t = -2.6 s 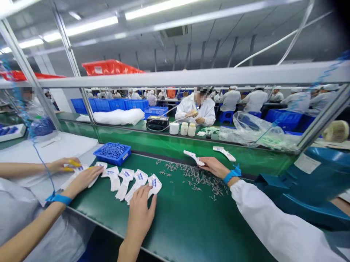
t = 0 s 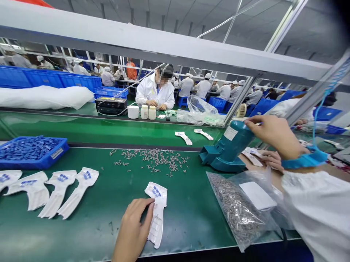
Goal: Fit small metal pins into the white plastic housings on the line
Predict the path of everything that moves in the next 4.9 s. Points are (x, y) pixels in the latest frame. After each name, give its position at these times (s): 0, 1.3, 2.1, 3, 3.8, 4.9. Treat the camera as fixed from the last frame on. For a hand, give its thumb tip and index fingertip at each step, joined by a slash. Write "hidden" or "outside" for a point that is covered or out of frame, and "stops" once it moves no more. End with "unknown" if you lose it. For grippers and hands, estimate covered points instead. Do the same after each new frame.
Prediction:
left hand: (153, 206)/(156, 203) (168, 234)/(162, 213) (168, 234)/(162, 213) (168, 232)/(161, 211) (162, 221)/(158, 205) (159, 210)/(162, 209)
right hand: (237, 125)/(233, 129) (165, 217)/(165, 222) (167, 216)/(167, 225) (165, 206)/(167, 203) (165, 198)/(165, 194) (160, 203)/(162, 196)

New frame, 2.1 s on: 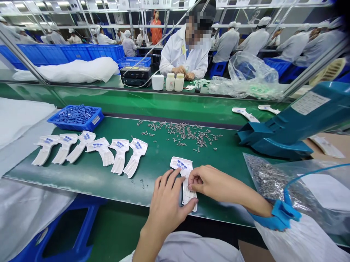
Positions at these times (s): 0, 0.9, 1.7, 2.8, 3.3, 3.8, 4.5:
left hand: (193, 200)/(187, 182) (193, 198)/(186, 180) (188, 188)/(185, 174) (186, 179)/(189, 179) (182, 173)/(188, 177) (175, 176)/(175, 163) (193, 197)/(188, 174)
right hand: (193, 185)/(192, 193) (191, 176)/(193, 174) (192, 170)/(192, 166) (189, 173)/(190, 167) (194, 170)/(195, 167) (194, 184)/(190, 180) (193, 180)/(186, 177)

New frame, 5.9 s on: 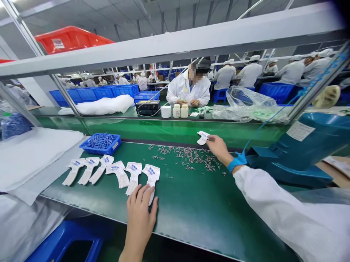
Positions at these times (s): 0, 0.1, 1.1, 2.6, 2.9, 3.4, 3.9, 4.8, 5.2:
white plastic housing: (203, 138) (230, 145) stops
white plastic housing: (151, 179) (153, 181) (183, 188) (185, 189) (186, 188) (186, 185) (186, 184) stops
left hand: (153, 197)/(154, 187) (157, 200)/(159, 190) (190, 213)/(190, 197) (197, 211)/(189, 192) (197, 211)/(190, 192) (196, 201)/(195, 189) (195, 203)/(196, 196) (196, 203)/(200, 202) (202, 204)/(201, 200)
right hand: (201, 137)/(200, 137) (191, 150)/(190, 149) (190, 193)/(187, 188) (199, 178)/(197, 176) (206, 174)/(204, 176) (203, 183)/(199, 184) (208, 183)/(204, 179) (201, 196)/(198, 198) (202, 191)/(199, 188)

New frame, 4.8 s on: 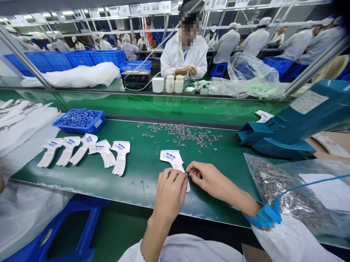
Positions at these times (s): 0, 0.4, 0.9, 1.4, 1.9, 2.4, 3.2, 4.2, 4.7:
white plastic housing: (176, 164) (177, 164) (176, 164) (176, 165) (176, 158) (273, 105) stops
white plastic housing: (121, 156) (121, 156) (121, 156) (121, 156) (121, 156) (124, 157) (186, 174) (189, 178) (189, 178)
small metal pin: hidden hidden hidden hidden hidden hidden hidden (185, 163) (192, 168)
left hand: (185, 179)/(189, 178) (191, 180)/(191, 177) (188, 181)/(185, 171) (188, 184)/(181, 166) (180, 178)/(172, 159) (131, 168)/(131, 162) (192, 189)/(197, 179) (181, 163)/(185, 167) (188, 167)/(191, 168)
right hand: (191, 172)/(187, 174) (191, 169)/(189, 165) (186, 170)/(186, 176) (184, 170)/(185, 171) (178, 162)/(177, 165) unknown

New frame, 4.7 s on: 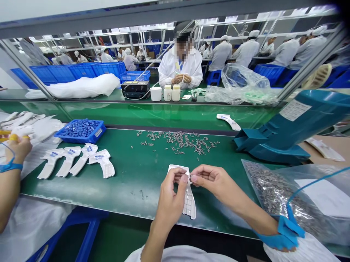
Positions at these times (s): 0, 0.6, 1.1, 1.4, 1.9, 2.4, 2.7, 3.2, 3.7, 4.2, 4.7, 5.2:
small metal pin: (189, 177) (192, 185) (205, 177) (349, 85) hidden hidden hidden hidden hidden hidden hidden hidden
left hand: (185, 176)/(189, 177) (187, 187)/(193, 187) (193, 188)/(199, 192) (180, 188)/(184, 188) (180, 189)/(184, 192) (178, 189)/(183, 192) (182, 191)/(184, 188) (187, 198)/(185, 183) (192, 205)/(186, 183) (191, 203)/(185, 183) (173, 186)/(172, 178) (176, 187)/(178, 187)
right hand: (189, 178)/(191, 179) (194, 186)/(194, 189) (214, 175)/(210, 176) (344, 89)/outside (216, 147)/(211, 146) (196, 165)/(192, 167) (185, 184)/(183, 187) (188, 189)/(188, 195) (189, 188)/(190, 193) (161, 157)/(157, 156) (166, 165)/(163, 160) (176, 183)/(178, 187)

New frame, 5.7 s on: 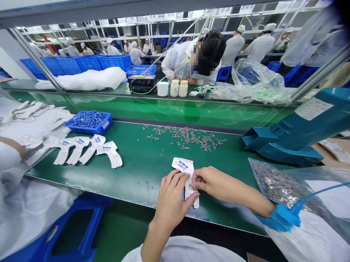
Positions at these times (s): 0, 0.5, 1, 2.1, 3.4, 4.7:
right hand: (194, 183)/(197, 190) (193, 183)/(193, 177) (196, 184)/(193, 189) (199, 189)/(197, 196) (197, 186)/(197, 191) (194, 181)/(195, 186)

